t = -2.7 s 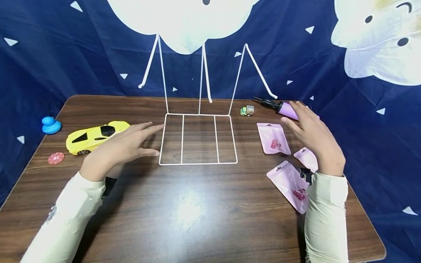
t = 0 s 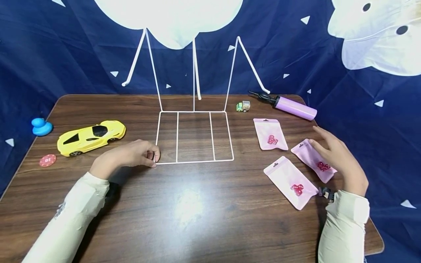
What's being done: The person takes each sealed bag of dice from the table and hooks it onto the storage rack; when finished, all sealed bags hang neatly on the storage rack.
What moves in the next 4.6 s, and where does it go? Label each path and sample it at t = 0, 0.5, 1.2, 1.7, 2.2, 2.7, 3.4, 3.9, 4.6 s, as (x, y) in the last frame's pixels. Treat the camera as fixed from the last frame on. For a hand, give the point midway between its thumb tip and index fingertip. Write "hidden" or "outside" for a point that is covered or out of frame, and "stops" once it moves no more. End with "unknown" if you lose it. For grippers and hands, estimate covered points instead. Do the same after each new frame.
pink sealed bag of red dice: (314, 160) (314, 160) (314, 160) (315, 159) (315, 160) (315, 158) (314, 153) (314, 145) (319, 135)
right hand: (308, 133) (316, 143) (327, 154) (326, 156) (325, 159) (328, 157) (329, 153) (329, 148) (336, 140)

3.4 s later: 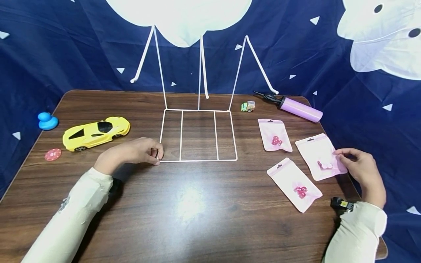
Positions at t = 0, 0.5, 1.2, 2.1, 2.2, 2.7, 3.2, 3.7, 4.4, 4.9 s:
pink sealed bag of red dice: (321, 156) (321, 148) (327, 138) (329, 131) (330, 131) (332, 129) (334, 126) (336, 124) (333, 123) (330, 122)
right hand: (334, 155) (335, 151) (342, 143) (347, 137) (346, 136) (349, 135) (352, 133) (354, 132) (352, 130) (349, 130)

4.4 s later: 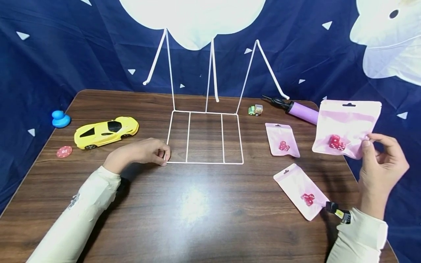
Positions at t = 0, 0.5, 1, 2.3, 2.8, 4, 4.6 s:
pink sealed bag of red dice: (345, 129) (341, 129) (338, 128) (323, 128) (319, 130) (292, 133) (276, 132)
right hand: (364, 137) (361, 137) (355, 135) (338, 137) (335, 138) (306, 141) (292, 138)

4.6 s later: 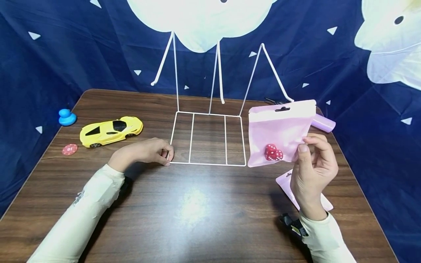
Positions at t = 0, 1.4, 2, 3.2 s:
pink sealed bag of red dice: (280, 134) (257, 131) (246, 132) (224, 133)
left hand: (162, 164) (162, 164) (162, 165) (155, 158)
right hand: (296, 140) (279, 135) (269, 135) (250, 135)

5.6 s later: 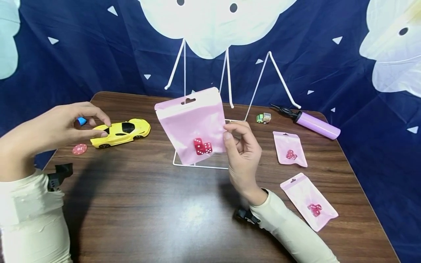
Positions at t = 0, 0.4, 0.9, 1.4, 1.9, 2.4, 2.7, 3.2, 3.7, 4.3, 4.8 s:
pink sealed bag of red dice: (193, 126) (181, 120) (164, 119) (169, 116) (173, 115) (175, 97) stops
left hand: (98, 129) (102, 131) (100, 131) (101, 130) (102, 129) (103, 130) (103, 130) (110, 132) (123, 137) (135, 145) (145, 151)
right hand: (219, 129) (210, 124) (194, 122) (197, 119) (198, 116) (206, 111) (208, 110) (216, 115) (234, 117) (242, 119) (247, 122)

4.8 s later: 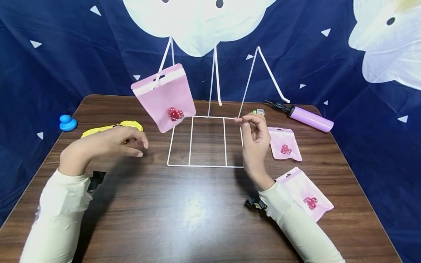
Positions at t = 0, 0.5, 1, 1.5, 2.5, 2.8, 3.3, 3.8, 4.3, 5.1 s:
left hand: (137, 153) (149, 159) (157, 162) (161, 163) (162, 168) stops
right hand: (238, 119) (240, 120) (248, 122) (252, 124) (274, 133) (279, 136) (285, 142) (286, 150) (295, 157) (311, 173)

